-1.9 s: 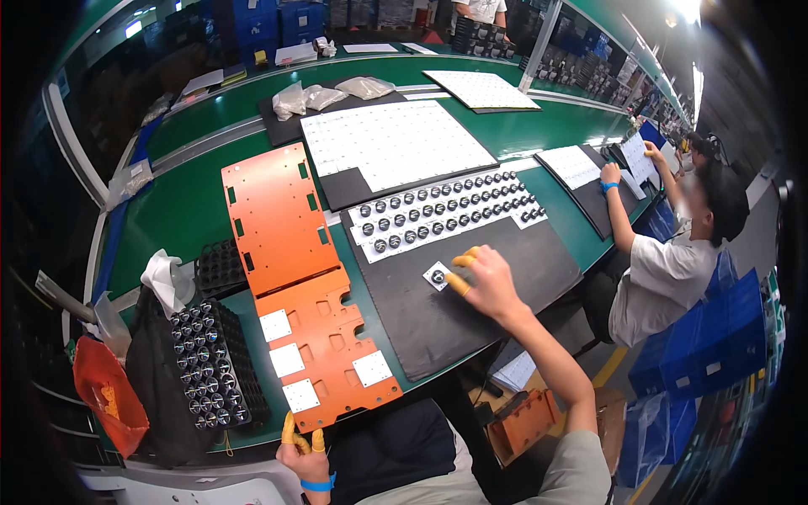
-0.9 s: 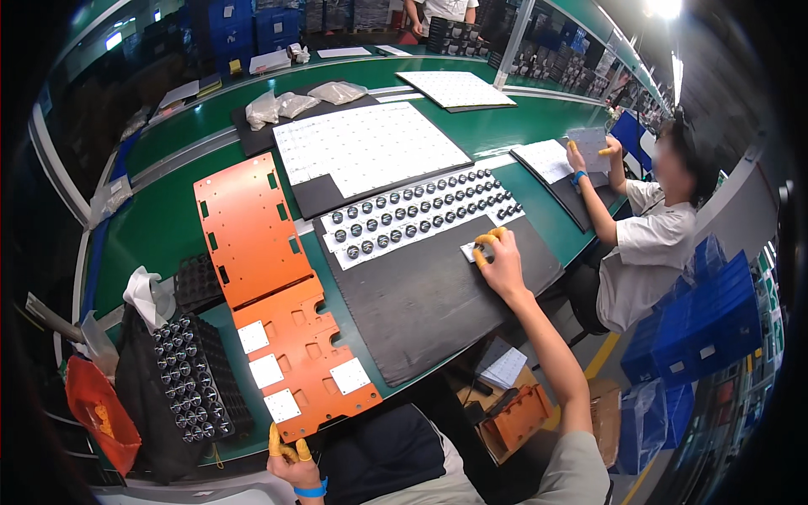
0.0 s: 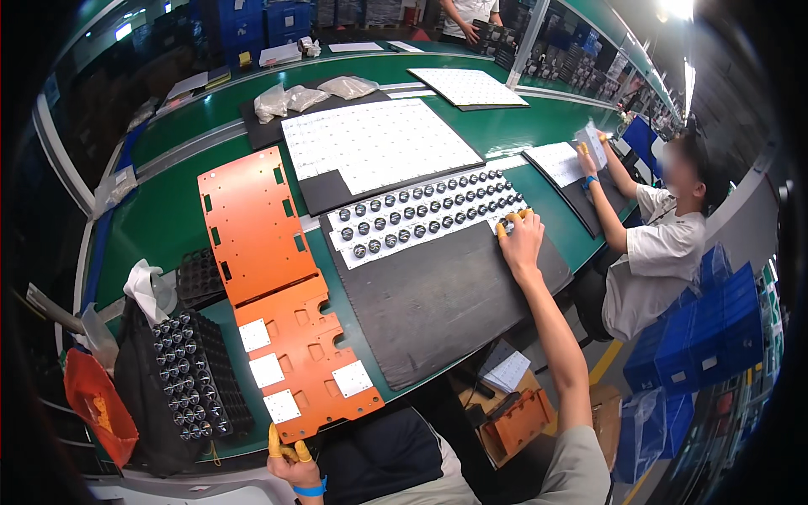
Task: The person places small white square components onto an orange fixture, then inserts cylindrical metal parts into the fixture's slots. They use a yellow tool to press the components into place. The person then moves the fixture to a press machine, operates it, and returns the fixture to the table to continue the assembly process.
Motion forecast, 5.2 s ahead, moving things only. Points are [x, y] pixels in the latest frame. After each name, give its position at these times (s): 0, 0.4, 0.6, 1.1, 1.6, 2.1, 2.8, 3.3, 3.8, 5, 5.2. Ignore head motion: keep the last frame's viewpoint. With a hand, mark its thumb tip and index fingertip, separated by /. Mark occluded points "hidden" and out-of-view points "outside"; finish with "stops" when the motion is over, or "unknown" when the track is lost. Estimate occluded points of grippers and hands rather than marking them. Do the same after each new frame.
white square plate with black cylinder: [282, 407] [282, 407] [282, 407] [282, 407] [282, 407] [299, 397] [320, 379] stops
left hand: [300, 436]/[269, 423] [299, 436]/[269, 424] [298, 436]/[269, 424] [296, 431]/[279, 421] [282, 421]/[273, 418] [295, 406]/[290, 407] [299, 379]/[312, 381] stops
right hand: [500, 227]/[510, 217] [501, 225]/[509, 215] [502, 224]/[510, 213] [373, 359]/[389, 356] [363, 364]/[384, 373] [364, 366]/[382, 375] [359, 364]/[380, 371] [363, 360]/[376, 373] stops

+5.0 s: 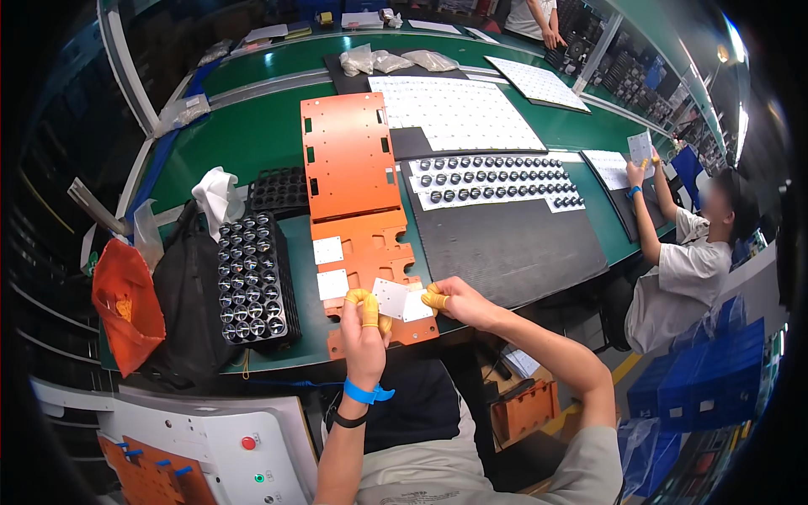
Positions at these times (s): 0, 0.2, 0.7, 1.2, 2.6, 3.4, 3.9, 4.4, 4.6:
white square plate with black cylinder: [418, 306] [419, 305] [515, 238] [533, 238] [549, 207] stops
white square plate with black cylinder: [389, 298] [390, 297] [381, 303] [385, 311] [391, 314] [392, 296] [521, 211] [535, 212] [535, 210]
left hand: [368, 298]/[377, 303] [369, 297]/[378, 300] [359, 302]/[369, 302] [362, 309]/[368, 311] [368, 312]/[374, 316] [397, 302]/[409, 302] [365, 268]/[345, 250] [340, 258]/[307, 252] [330, 261]/[301, 259]
right hand: [422, 297]/[427, 313] [423, 295]/[427, 309] [525, 248]/[526, 243] [534, 242]/[539, 228] [548, 211]/[555, 202] [410, 312]/[412, 278] [523, 218]/[530, 208] [537, 214]/[545, 206] [536, 211]/[544, 204]

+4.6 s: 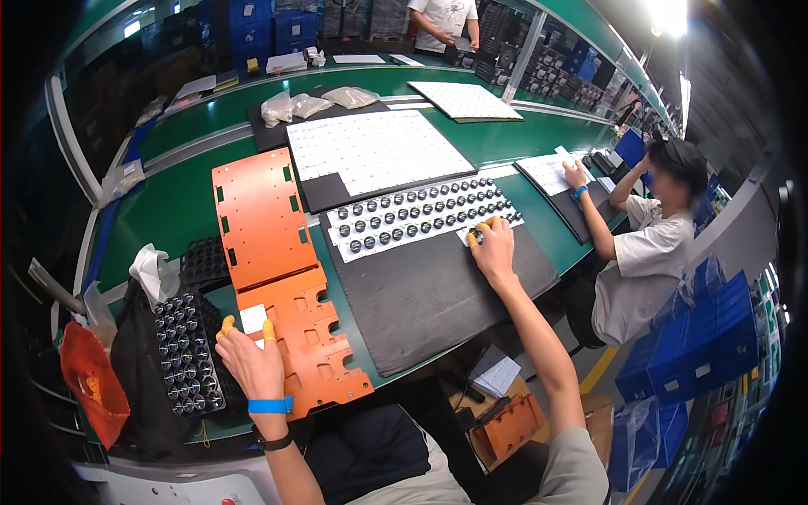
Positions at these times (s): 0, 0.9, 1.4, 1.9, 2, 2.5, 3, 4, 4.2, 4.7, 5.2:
white square plate with black cylinder: [260, 346] [269, 349] [266, 350] [274, 361] [284, 393] [351, 357] [354, 349] [344, 350] [347, 348] [350, 349] [406, 269]
white square plate with black cylinder: [252, 318] [252, 318] [253, 315] [255, 315] [272, 339] [348, 303] [454, 245] [458, 238] stops
left hand: [262, 327]/[236, 327] [243, 327]/[238, 328] [239, 327]/[232, 324] [243, 323]/[247, 321] [268, 338]/[278, 339] [348, 319]/[361, 317] [353, 311]/[374, 304] [349, 315]/[368, 303] [352, 313]/[370, 301] [353, 308]/[382, 300] [351, 333]/[316, 306]
right hand: [471, 237]/[478, 228] [477, 231]/[490, 212] [483, 229]/[493, 213] [480, 231]/[485, 211] [466, 237]/[475, 211] [358, 313]/[364, 288] [454, 250]/[462, 235] [460, 240]/[463, 228] [456, 240]/[463, 226] [362, 368]/[366, 336] [412, 280]/[420, 267]

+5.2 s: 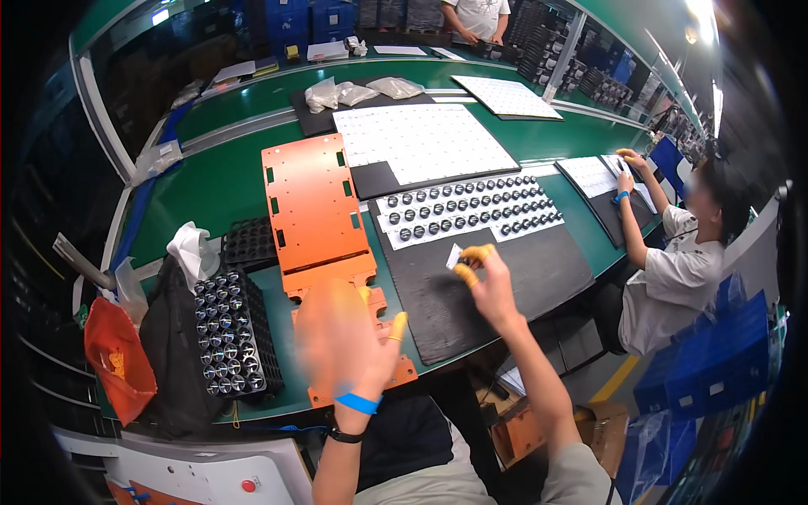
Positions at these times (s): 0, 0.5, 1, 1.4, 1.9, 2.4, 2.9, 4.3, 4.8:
white square plate with black cylinder: [460, 259] [493, 237] stops
bunch of white square plates: hidden hidden hidden hidden hidden [411, 166] [388, 170] [402, 175] [401, 168]
left hand: [396, 320]/[363, 292] [380, 329]/[342, 298] [382, 329]/[343, 298] [384, 328]/[344, 297] stops
right hand: [457, 271]/[466, 258] [493, 239]/[498, 229] [493, 236]/[498, 226] [483, 223]/[489, 212] [387, 171]/[420, 153] [399, 179]/[407, 181] [385, 178]/[401, 174] [394, 191]/[409, 185] [403, 170]/[411, 174]

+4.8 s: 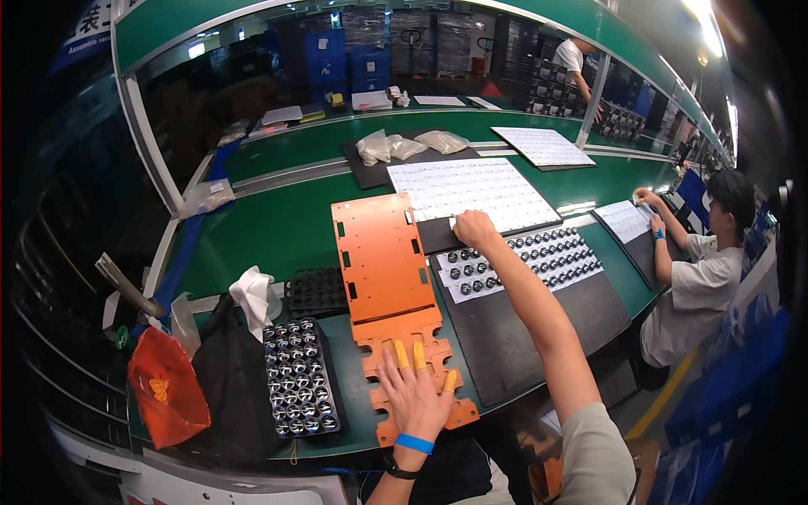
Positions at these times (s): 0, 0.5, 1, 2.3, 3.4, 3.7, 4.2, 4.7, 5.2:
bunch of white square plates: [454, 223] [460, 225] [459, 226] [451, 227] hidden hidden hidden [424, 332] [415, 339]
left hand: [452, 373]/[414, 346] [454, 373]/[417, 346] [454, 375]/[417, 345] [455, 376]/[417, 347] [455, 375]/[417, 347] [455, 375]/[416, 347] [386, 330]/[423, 320] [411, 303]/[431, 306] [388, 302]/[419, 313]
right hand: [457, 226]/[464, 229] [475, 234]/[481, 233] [475, 239]/[477, 233] [451, 230]/[458, 228] [461, 225]/[465, 220] [470, 219]/[469, 214] [424, 335]/[404, 315] [464, 250]/[469, 238] [451, 235]/[470, 224]

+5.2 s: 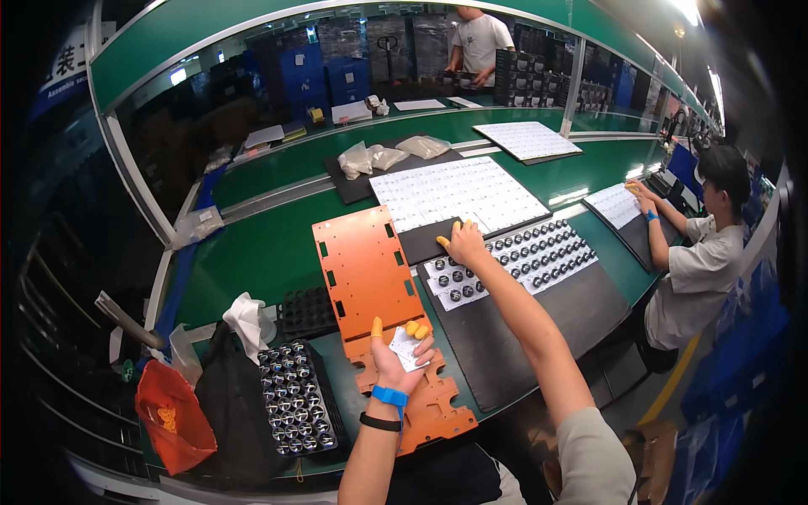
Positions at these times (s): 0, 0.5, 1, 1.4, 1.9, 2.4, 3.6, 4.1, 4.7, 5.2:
small bunch of white square plates: hidden [445, 229] [453, 231] [451, 230] [443, 231] hidden [462, 219] [463, 245] stops
left hand: [379, 316]/[410, 324] [378, 315]/[408, 326] [382, 311]/[410, 326] [383, 310]/[412, 324] [384, 311]/[413, 325] [393, 314]/[415, 321] stops
right hand: [440, 240]/[459, 227] [443, 231]/[452, 226] [465, 238]/[470, 233] [466, 222]/[470, 224] [448, 233]/[449, 231] [463, 224]/[463, 215] [468, 220]/[467, 211] [469, 218]/[465, 215] [457, 230]/[468, 229] [456, 240]/[467, 230]

